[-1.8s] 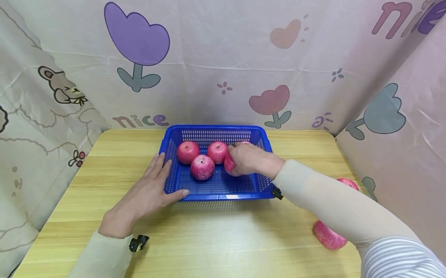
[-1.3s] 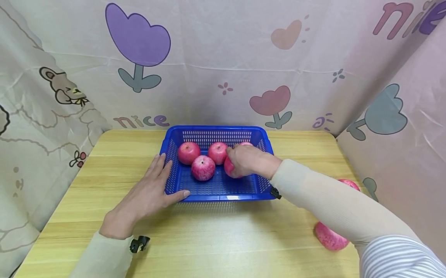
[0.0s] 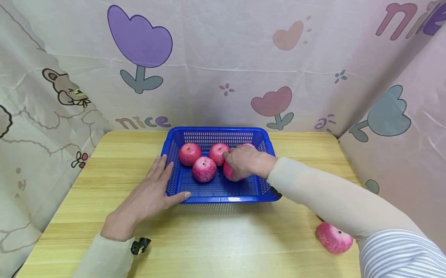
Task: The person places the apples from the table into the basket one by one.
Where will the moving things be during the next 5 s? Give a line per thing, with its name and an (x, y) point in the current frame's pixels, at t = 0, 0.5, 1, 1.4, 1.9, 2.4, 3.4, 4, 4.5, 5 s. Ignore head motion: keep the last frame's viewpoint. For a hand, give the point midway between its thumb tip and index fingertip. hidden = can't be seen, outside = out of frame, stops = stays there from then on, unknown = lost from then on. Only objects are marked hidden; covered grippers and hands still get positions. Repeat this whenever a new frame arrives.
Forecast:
right hand: (223, 167) (224, 168) (226, 169) (226, 169) (226, 170) (227, 169) (227, 169) (224, 167) (225, 160) (229, 154)

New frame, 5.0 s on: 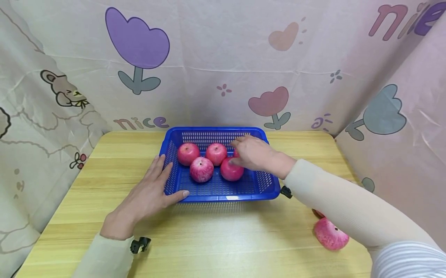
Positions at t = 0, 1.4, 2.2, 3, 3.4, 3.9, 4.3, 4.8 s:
streaked pink apple: (331, 233) (331, 233) (331, 233) (331, 233) (331, 236) (319, 228) (306, 212) (299, 194)
right hand: (226, 154) (281, 155) (304, 168) (319, 214) (319, 230) (312, 221) (299, 210) (290, 190)

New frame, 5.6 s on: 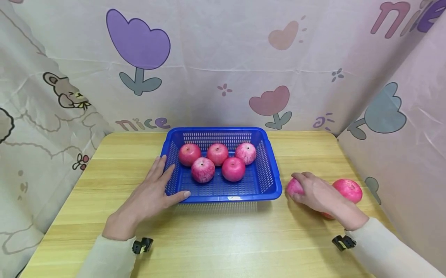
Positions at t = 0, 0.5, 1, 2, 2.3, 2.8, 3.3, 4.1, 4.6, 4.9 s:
streaked pink apple: (298, 189) (301, 180) (297, 162) (247, 152) (232, 154) (203, 159) (188, 170) (183, 179) (180, 183) (181, 185)
right hand: (289, 186) (292, 177) (288, 159) (240, 151) (224, 153) (194, 158) (178, 171) (173, 181) (167, 183) (168, 183)

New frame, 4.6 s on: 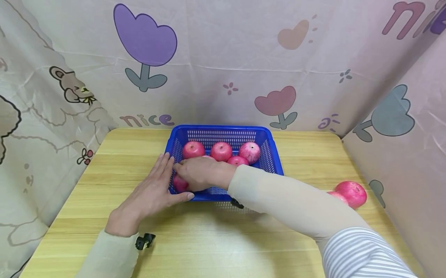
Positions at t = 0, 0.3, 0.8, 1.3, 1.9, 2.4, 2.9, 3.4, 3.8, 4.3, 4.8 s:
right hand: (171, 181) (172, 181) (173, 182) (174, 184) (175, 184) (174, 184) (178, 172) (189, 170) (199, 167) (225, 160) (258, 157)

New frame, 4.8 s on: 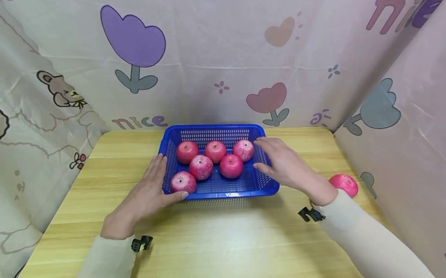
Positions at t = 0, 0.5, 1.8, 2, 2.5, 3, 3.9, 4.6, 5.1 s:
coral-red apple: (329, 193) (329, 193) (327, 200) (325, 198) (313, 188) (310, 187) (308, 177) (288, 154) (260, 149)
right hand: (251, 154) (286, 157) (320, 194) (318, 192) (307, 183) (302, 182) (301, 172) (281, 147) (254, 146)

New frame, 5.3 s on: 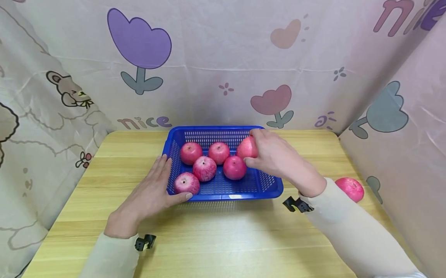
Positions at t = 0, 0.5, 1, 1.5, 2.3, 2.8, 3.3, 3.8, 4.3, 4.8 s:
coral-red apple: (249, 151) (233, 162) (223, 172) (220, 177) (219, 181) stops
right hand: (245, 148) (223, 162) (213, 172) (210, 175) (210, 183) (208, 183) (208, 182) (209, 183) (208, 185) (213, 175)

